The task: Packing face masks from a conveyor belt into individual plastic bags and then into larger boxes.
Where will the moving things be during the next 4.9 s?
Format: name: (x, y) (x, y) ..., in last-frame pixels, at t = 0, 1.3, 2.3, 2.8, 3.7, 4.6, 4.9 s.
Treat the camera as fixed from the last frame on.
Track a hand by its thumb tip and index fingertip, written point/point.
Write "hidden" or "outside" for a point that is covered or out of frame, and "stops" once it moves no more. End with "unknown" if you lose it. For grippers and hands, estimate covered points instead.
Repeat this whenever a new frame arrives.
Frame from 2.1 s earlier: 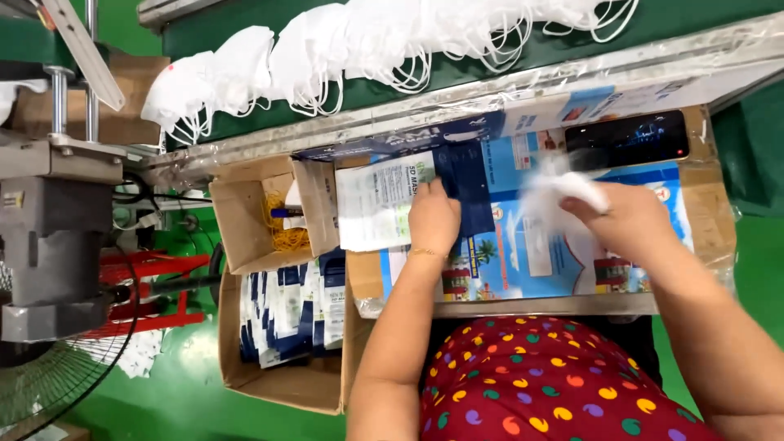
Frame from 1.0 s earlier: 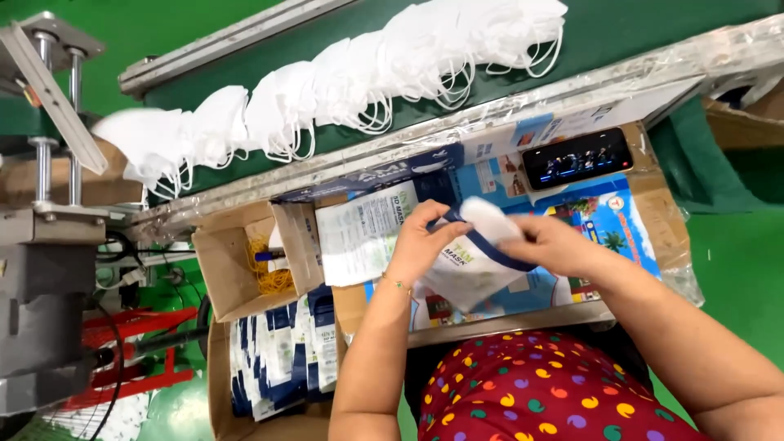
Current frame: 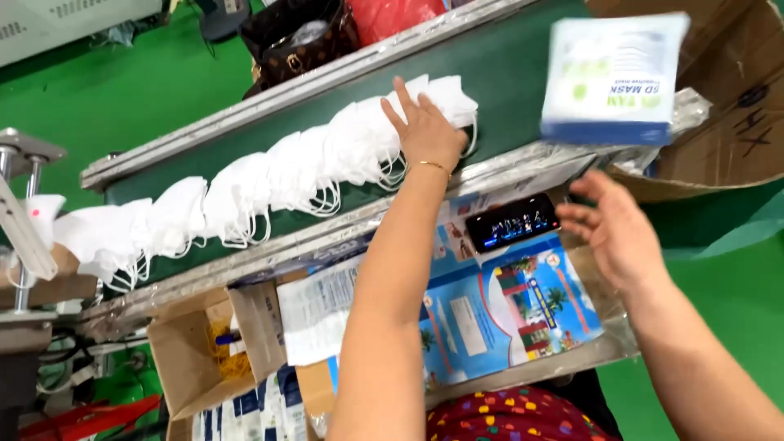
stack of white face masks: (439, 108) (465, 299) (466, 334) (451, 286) hidden hidden hidden
white and navy plastic mask bag: (321, 306) (321, 306) (343, 315) (373, 321) (421, 375) (618, 66) hidden
stack of white face masks: (365, 138) (365, 138) (365, 138) (365, 138) (365, 138) (449, 110) (498, 198)
left hand: (463, 134)/(420, 89) (454, 319)/(452, 271) (400, 287)/(393, 292) (432, 298)/(425, 302) (452, 306)/(444, 305) (443, 127)/(431, 114) (477, 234)/(477, 209)
right hand: (610, 194)/(591, 178) (467, 322)/(464, 281) (465, 322)/(460, 309) (452, 307)/(445, 298) (471, 303)/(469, 296) (541, 245)/(522, 231) (545, 239)/(538, 201)

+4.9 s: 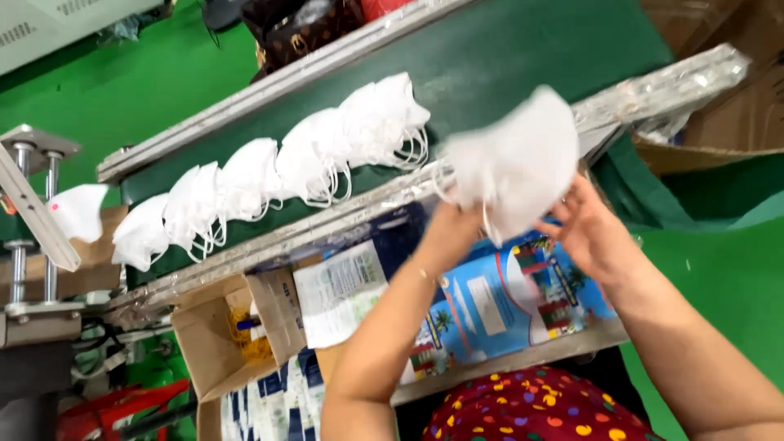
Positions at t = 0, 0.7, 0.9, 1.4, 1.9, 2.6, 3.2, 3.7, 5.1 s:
stack of white face masks: (512, 165) (475, 284) (481, 295) (472, 262) (446, 294) (462, 264) hidden hidden hidden
white and navy plastic mask bag: (353, 288) (353, 288) (353, 288) (353, 288) (384, 276) (441, 317) (452, 329) (607, 57) hidden
stack of white face masks: (382, 119) (382, 119) (382, 119) (382, 119) (382, 119) (382, 119) (382, 119) (469, 79) (469, 282)
left hand: (489, 204)/(491, 179) (464, 308)/(466, 249) (454, 306)/(457, 263) (397, 274)/(388, 266) (421, 280)/(413, 287) (445, 284)/(436, 260) (463, 286)/(456, 284) (494, 117)/(445, 67) (437, 290)/(439, 260)
right hand: (560, 208)/(555, 168) (472, 307)/(472, 263) (487, 296)/(479, 267) (496, 272)/(489, 250) (460, 297)/(457, 283) (480, 283)/(469, 270) (479, 278)/(471, 264) (570, 209)/(546, 196) (501, 290)/(474, 276)

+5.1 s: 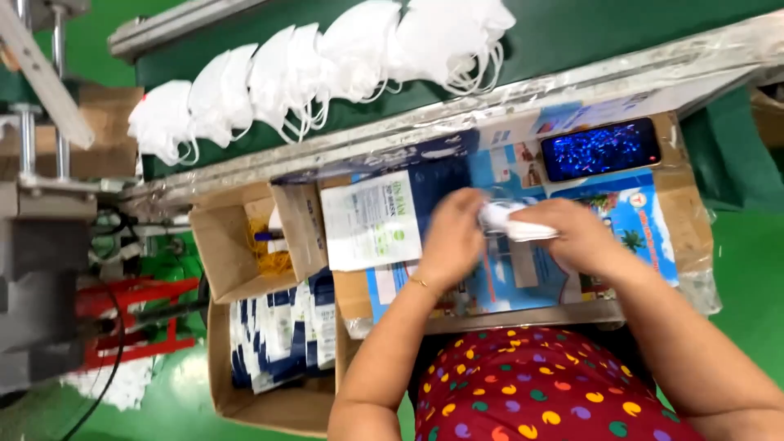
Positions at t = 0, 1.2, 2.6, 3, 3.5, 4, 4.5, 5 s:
stack of white face masks: (514, 223) (483, 206) hidden hidden hidden hidden hidden hidden
white and navy plastic mask bag: (390, 217) (397, 205) (507, 257) (514, 265) (541, 236) outside outside outside
stack of white face masks: (447, 37) (447, 37) (447, 37) (447, 37) (447, 37) outside (563, 158) (551, 217)
left hand: (475, 228)/(484, 195) (438, 210)/(431, 200) (519, 237)/(508, 210) (521, 221)/(514, 216) (524, 205)/(517, 200) outside (525, 198)/(526, 168) (528, 142)/(538, 95)
right hand: (543, 237)/(516, 219) (497, 200)/(502, 192) (527, 252)/(521, 246) (525, 227)/(521, 217) (549, 220)/(544, 217) (667, 152)/(648, 134) (572, 188)/(572, 155) (552, 236)/(554, 213)

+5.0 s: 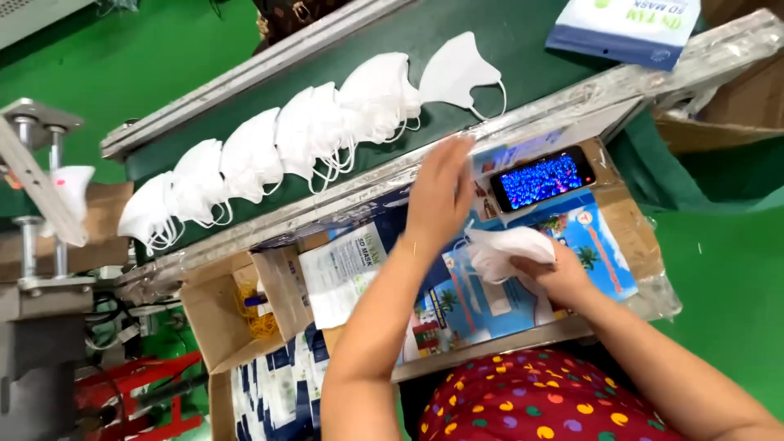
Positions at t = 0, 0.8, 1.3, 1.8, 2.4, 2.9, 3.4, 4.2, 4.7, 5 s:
stack of white face masks: (508, 251) (495, 270) (458, 286) (461, 284) (475, 272) (462, 284) (458, 283) (460, 290) (466, 264) (467, 270)
white and navy plastic mask bag: (353, 269) (353, 269) (353, 269) (353, 269) (366, 280) (368, 281) (364, 278) (367, 277) (406, 260) (442, 305)
left hand: (473, 189)/(472, 151) (421, 268)/(425, 240) (468, 307)/(455, 250) (445, 287)/(441, 247) (399, 272)/(386, 256) (404, 272)/(390, 260) (409, 280)/(396, 258) (397, 260)/(392, 262) (457, 276)/(451, 276) (457, 269)/(439, 242)
right hand: (517, 268)/(515, 248) (511, 272)/(509, 244) (477, 294)/(467, 249) (486, 284)/(475, 264) (513, 276)/(503, 264) (503, 282)/(489, 264) (498, 283)/(485, 264) (499, 287)/(487, 278) (472, 263)/(482, 254) (483, 301)/(478, 277)

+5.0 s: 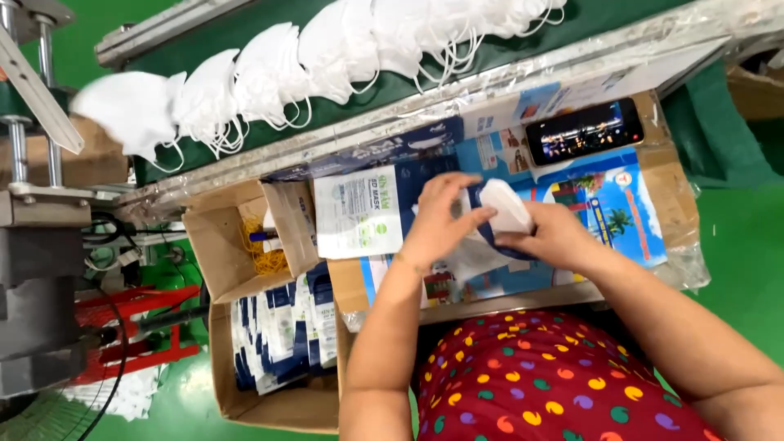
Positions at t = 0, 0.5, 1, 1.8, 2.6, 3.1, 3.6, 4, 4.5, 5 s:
white and navy plastic mask bag: (472, 245) (500, 252) (508, 253) outside hidden hidden hidden hidden hidden hidden
stack of white face masks: (502, 15) (502, 15) (502, 15) outside (515, 212) (511, 213) (670, 287) (501, 222) (508, 208) (508, 218)
white and navy plastic mask bag: (377, 212) (377, 212) (377, 212) (377, 212) (377, 212) (377, 212) (382, 213) (375, 214) (429, 212) (481, 241)
left hand: (484, 209)/(467, 178) (497, 220)/(495, 211) (512, 221)/(506, 215) (536, 24)/outside (501, 247)/(488, 170) (482, 233)/(497, 186) (413, 215)/(404, 197) (414, 203)/(407, 214) (486, 218)/(473, 224) (479, 203)/(479, 200)
right hand: (503, 245)/(500, 220) (520, 246)/(514, 240) (523, 229)/(515, 218) (673, 130)/(645, 106) (519, 240)/(523, 189) (503, 235)/(502, 193) (567, 264)/(546, 249) (528, 238)/(508, 227) (502, 229)/(497, 193) (525, 245)/(512, 239)

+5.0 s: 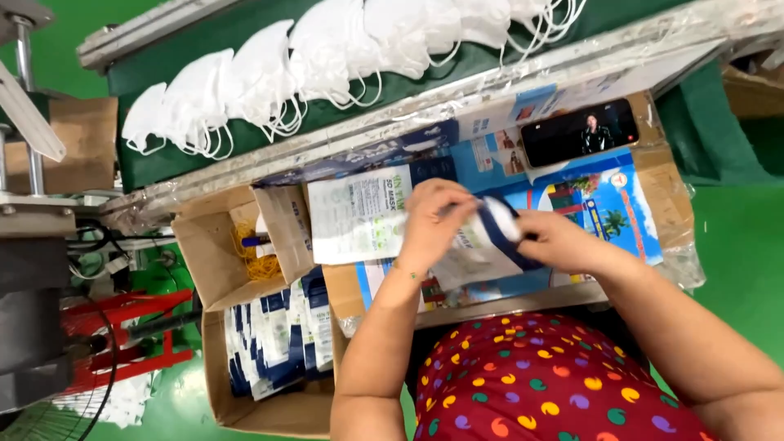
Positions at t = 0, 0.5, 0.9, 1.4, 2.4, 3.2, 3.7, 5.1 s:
white and navy plastic mask bag: (475, 247) (500, 262) (667, 32) hidden hidden hidden hidden hidden
stack of white face masks: (505, 17) (505, 17) (505, 17) (586, 14) (509, 235) (685, 279) (535, 213) hidden
white and navy plastic mask bag: (368, 214) (368, 214) (368, 214) (368, 214) (368, 214) (374, 212) (369, 234) (484, 272)
left hand: (473, 207)/(473, 203) (505, 225)/(503, 217) (505, 85)/(477, 36) (524, 76)/(524, 41) (495, 248)/(503, 200) (428, 216)/(416, 194) (428, 212)/(419, 221) (486, 248)/(476, 227)
right hand: (519, 248)/(506, 242) (517, 226)/(509, 222) (660, 141)/(634, 130) (617, 163)/(599, 139) (510, 243)/(517, 216) (563, 227)/(553, 213) (546, 243)/(539, 224) (516, 263)/(504, 245)

